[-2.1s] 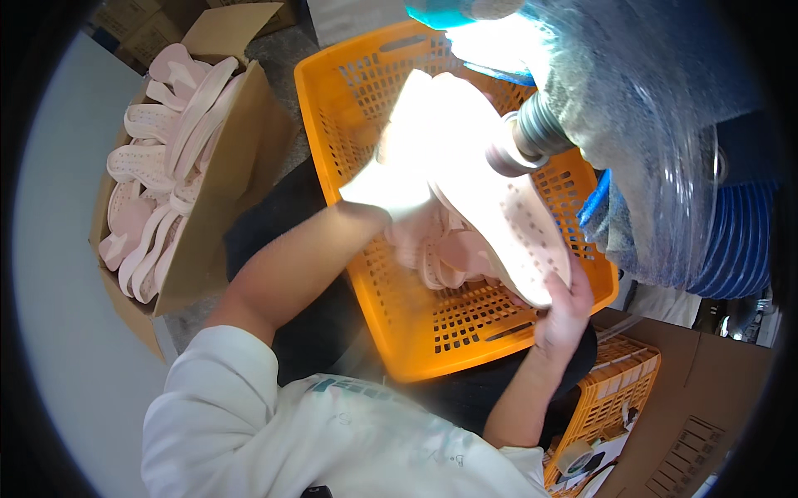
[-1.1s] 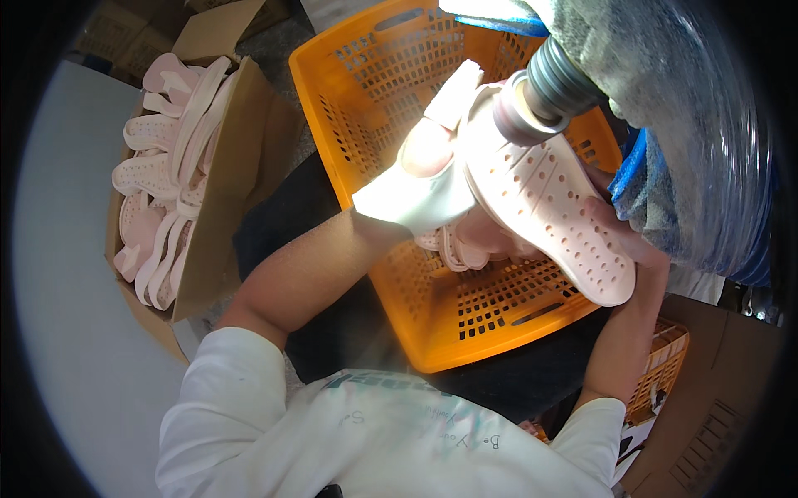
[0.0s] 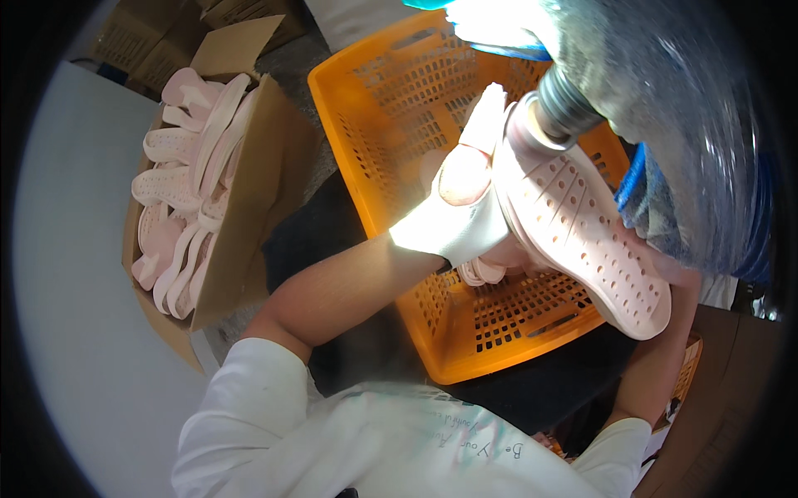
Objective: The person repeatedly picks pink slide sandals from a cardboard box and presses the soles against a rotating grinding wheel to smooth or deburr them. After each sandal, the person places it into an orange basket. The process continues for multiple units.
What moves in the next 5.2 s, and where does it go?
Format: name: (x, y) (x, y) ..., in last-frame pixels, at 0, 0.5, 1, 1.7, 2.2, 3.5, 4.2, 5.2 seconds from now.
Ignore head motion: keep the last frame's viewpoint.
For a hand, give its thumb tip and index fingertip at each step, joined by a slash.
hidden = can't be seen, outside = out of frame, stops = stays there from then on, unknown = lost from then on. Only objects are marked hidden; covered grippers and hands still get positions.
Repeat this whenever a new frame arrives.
pink perforated sandal sole: (577, 224) (567, 228) (548, 246) (513, 189) (541, 144) (515, 126) (467, 130) (296, 121)
left hand: (536, 146)/(552, 106) (485, 91)/(563, 113) (474, 139)/(513, 117) (447, 135)/(472, 137) (492, 85)/(513, 64) (438, 47)/(494, 42) (398, 77)/(459, 76) (332, 71)/(380, 67)
right hand: (620, 227)/(624, 203) (607, 238)/(615, 214) (588, 223)/(586, 193) (566, 134)/(561, 114) (601, 137)/(589, 117) (584, 193)/(564, 151) (502, 214)/(523, 166) (523, 174)/(527, 157)

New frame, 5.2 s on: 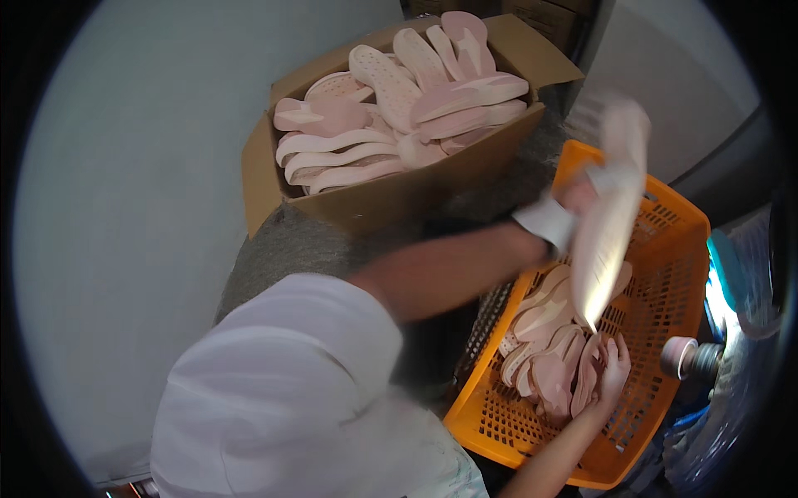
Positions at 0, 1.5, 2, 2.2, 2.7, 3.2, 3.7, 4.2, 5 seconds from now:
pink perforated sandal sole: (611, 218) (307, 134) stops
pink perforated sandal sole: (586, 373) (606, 341) (623, 330) (595, 367) (618, 396) (609, 402) (597, 402) (579, 391) (608, 335)
left hand: (633, 200)/(640, 218) (649, 241)/(663, 268) (669, 251)/(681, 275) (670, 301)/(675, 317) (671, 307)/(686, 342) (677, 306)/(685, 331) (663, 312)/(669, 344) (660, 323)/(677, 326) (667, 306)/(678, 299)
right hand: (612, 346)/(621, 336) (605, 427)/(621, 413) (630, 425)/(639, 412) (628, 406)/(641, 374) (658, 411)/(674, 388) (639, 424)/(654, 406) (629, 435)/(645, 421) (638, 418)/(653, 401) (671, 337)/(679, 328)

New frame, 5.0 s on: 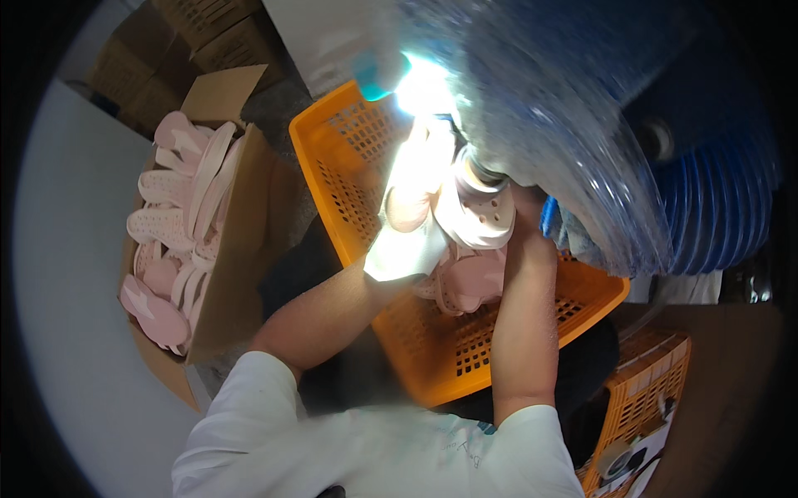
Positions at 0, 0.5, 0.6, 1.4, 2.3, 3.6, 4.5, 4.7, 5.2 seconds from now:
pink perforated sandal sole: (476, 205) (519, 184) (532, 203) (487, 215) (437, 155) (169, 205) (173, 280) stops
pink perforated sandal sole: hidden hidden hidden hidden (452, 282) (483, 282) (449, 295) (463, 258) (513, 243)
left hand: (436, 152)/(448, 132) (482, 183)/(481, 158) (485, 188)/(483, 165) (456, 156)/(459, 141) (394, 107)/(416, 103) (177, 169)/(185, 143) (453, 213)/(456, 202) (442, 186)/(454, 191) (452, 197)/(469, 175)
right hand: (516, 151)/(520, 136) (599, 210)/(599, 191) (607, 257)/(614, 234) (518, 291)/(517, 230) (474, 222)/(484, 188) (464, 268)/(466, 229) (442, 253)/(453, 224) (503, 285)/(518, 251) (586, 287)/(582, 267)

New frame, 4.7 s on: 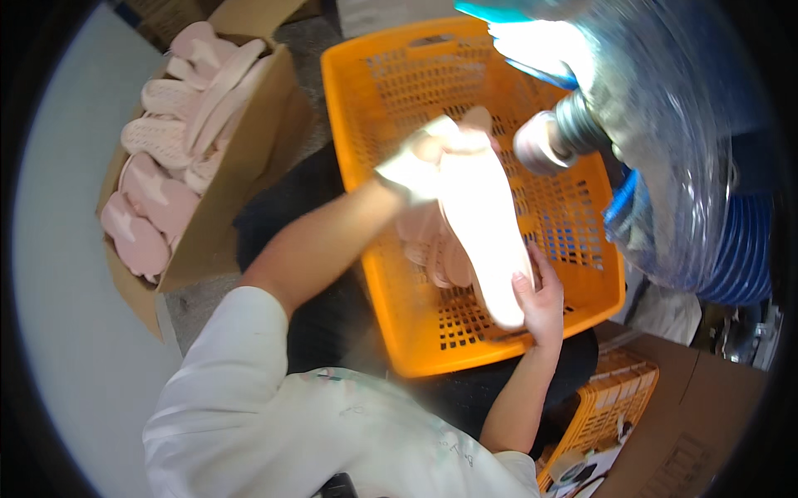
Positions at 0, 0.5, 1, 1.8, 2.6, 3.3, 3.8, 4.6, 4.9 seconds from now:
pink perforated sandal sole: (484, 227) (549, 223) (534, 226) (537, 234) (551, 230) (545, 202) (551, 147) (537, 217) (545, 154)
left hand: (481, 148)/(489, 158) (504, 159)/(517, 144) (507, 165)/(534, 116) (514, 124)/(558, 136) (514, 116)/(565, 124) (507, 110)/(536, 96) (538, 96)/(558, 78) (518, 98)/(549, 104) (514, 76)/(537, 82)
right hand: (513, 265)/(534, 235) (597, 287)/(594, 267) (557, 239)/(561, 200) (566, 250)/(573, 215) (578, 246)/(583, 211) (570, 142)/(577, 121) (598, 140)/(598, 123) (516, 324)/(543, 268) (575, 237)/(558, 197)

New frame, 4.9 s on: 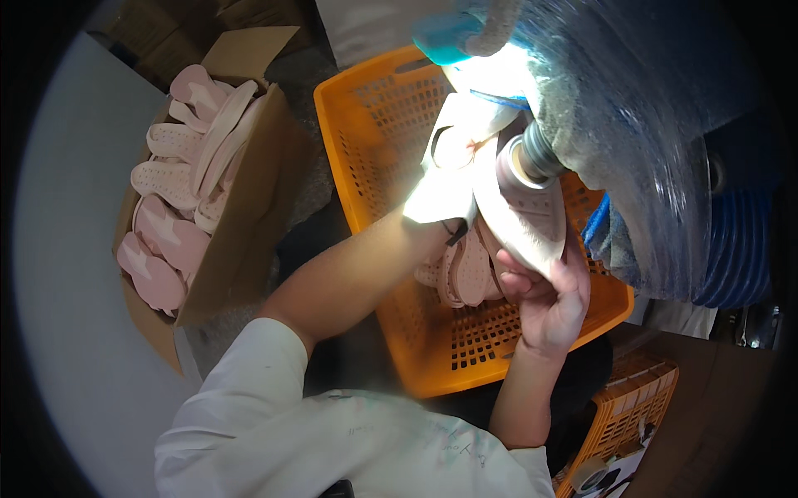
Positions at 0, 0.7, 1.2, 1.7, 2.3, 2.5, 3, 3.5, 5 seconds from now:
pink perforated sandal sole: (514, 187) (471, 136) (145, 178) (175, 245) (186, 241) (190, 258) stops
pink perforated sandal sole: hidden hidden (468, 264) (468, 264) (473, 254) (477, 239) (474, 285) (537, 242) (538, 263)
left hand: (477, 112)/(503, 111) (451, 90)/(461, 98) (171, 142)/(160, 106) (191, 275)/(178, 241) (187, 255)/(185, 231) (189, 216)/(202, 182) (475, 186)/(483, 186) (453, 129)/(505, 138) (462, 149)/(532, 163)
right hand: (557, 261)/(541, 222) (513, 209)/(518, 181) (491, 268)/(501, 240) (469, 239)/(477, 216) (465, 272)/(489, 249) (475, 256)/(480, 244) (521, 299)/(517, 271) (599, 294)/(596, 275) (579, 268)/(587, 230)

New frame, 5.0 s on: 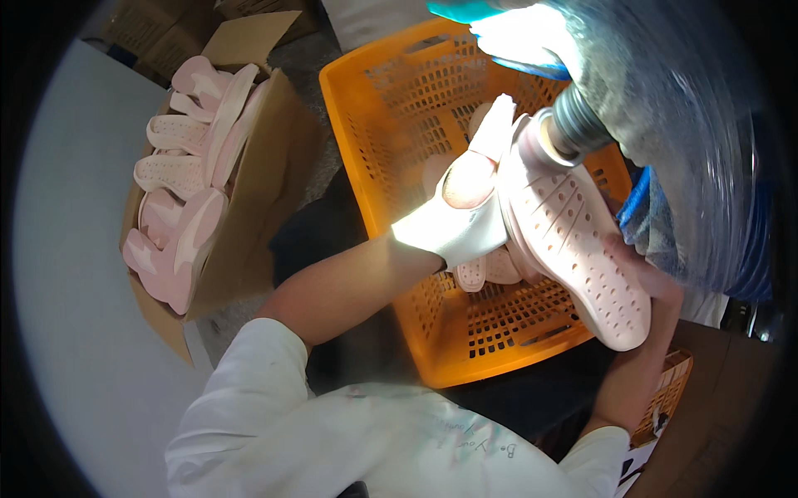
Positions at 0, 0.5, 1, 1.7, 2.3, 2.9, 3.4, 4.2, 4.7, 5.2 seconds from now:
pink perforated sandal sole: (574, 234) (574, 237) (580, 226) (543, 165) (577, 176) (550, 205) (524, 112) (491, 182) (557, 235) (170, 92)
left hand: (492, 109)/(564, 128) (497, 107)/(566, 126) (500, 111)/(546, 101) (500, 96)/(509, 65) (527, 114)/(545, 105) (519, 111)/(545, 105) (490, 58)/(504, 53) (421, 93)/(460, 95) (493, 110)/(548, 125) (202, 66)/(207, 52)
right hand: (606, 244)/(613, 205) (606, 250)/(614, 225) (586, 209)/(592, 178) (575, 118)/(567, 97) (642, 237)/(651, 222) (550, 314)/(564, 249) (577, 189)/(562, 146) (504, 288)/(537, 235) (587, 369)/(588, 306) (499, 223)/(494, 210)

